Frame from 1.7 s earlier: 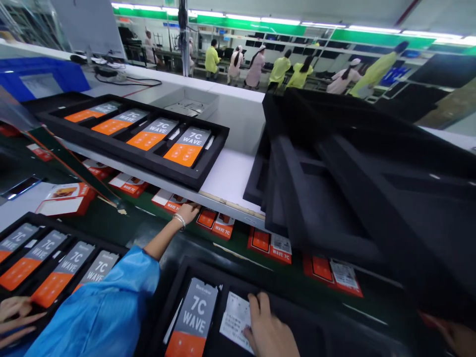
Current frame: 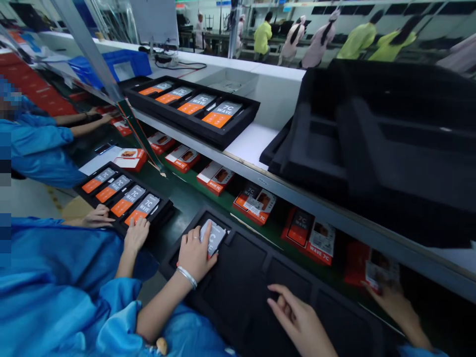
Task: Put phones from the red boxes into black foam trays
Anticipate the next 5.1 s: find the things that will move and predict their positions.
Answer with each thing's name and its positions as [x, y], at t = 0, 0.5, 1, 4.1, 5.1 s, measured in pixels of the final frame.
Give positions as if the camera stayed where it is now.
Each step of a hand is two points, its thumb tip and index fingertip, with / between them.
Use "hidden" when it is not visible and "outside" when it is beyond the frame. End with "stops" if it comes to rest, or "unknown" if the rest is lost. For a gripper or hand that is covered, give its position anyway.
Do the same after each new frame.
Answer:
black foam tray: [271, 293] [271, 293] [271, 293] outside [467, 139]
grey and orange phone: [210, 240] [208, 245] [206, 244] [243, 229] [243, 229]
left hand: [213, 251]/[210, 223] [215, 250]/[209, 222] [210, 251]/[203, 216] [171, 239]/[187, 228] [220, 269]/[225, 268]
right hand: [270, 301]/[266, 292] [261, 334]/[255, 320] [251, 316]/[246, 309] unknown

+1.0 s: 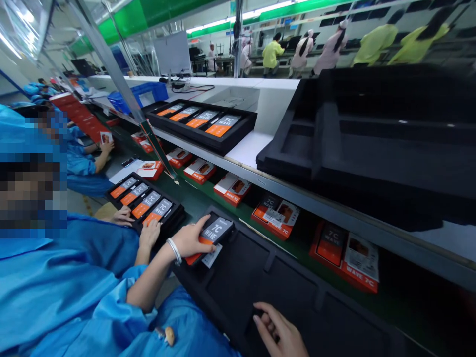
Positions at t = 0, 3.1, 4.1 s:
black foam tray: [283, 293] outside outside
grey and orange phone: [208, 238] [237, 219] [237, 219]
left hand: [213, 245]/[207, 215] [176, 223]/[189, 218] [222, 263]/[227, 264]

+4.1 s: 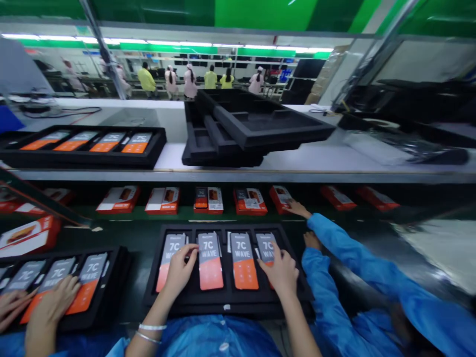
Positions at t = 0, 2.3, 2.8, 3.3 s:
grey and orange phone: [268, 254] hidden [220, 201] [220, 201]

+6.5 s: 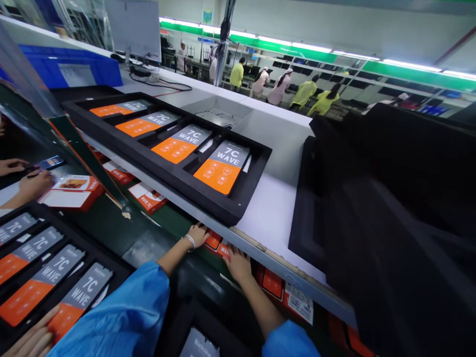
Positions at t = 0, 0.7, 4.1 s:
grey and orange phone: outside outside [178, 212]
left hand: [210, 234]/[209, 231] outside [172, 206]/[172, 204]
right hand: [224, 255]/[223, 245] outside [236, 290]/[233, 263]

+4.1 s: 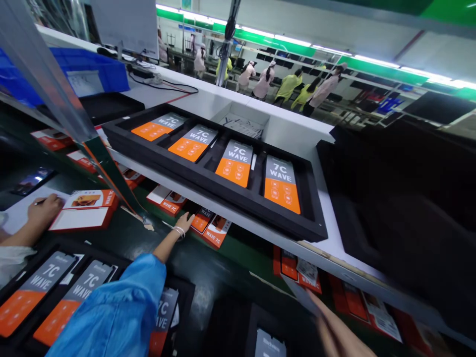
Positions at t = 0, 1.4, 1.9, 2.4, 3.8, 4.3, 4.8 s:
grey and orange phone: [201, 220] [271, 251] stops
grey and orange phone: [270, 345] outside outside [254, 351] [191, 217] [211, 222] [227, 227]
white label sheet: [299, 294] [239, 268] stops
left hand: [195, 216]/[193, 213] outside unknown
right hand: [294, 296]/[284, 271] outside unknown

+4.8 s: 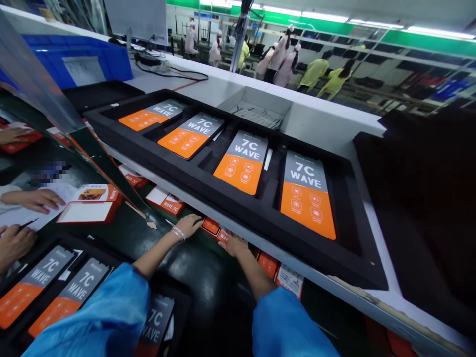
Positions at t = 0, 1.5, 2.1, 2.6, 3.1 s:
white label sheet: [225, 236] hidden [252, 239] stops

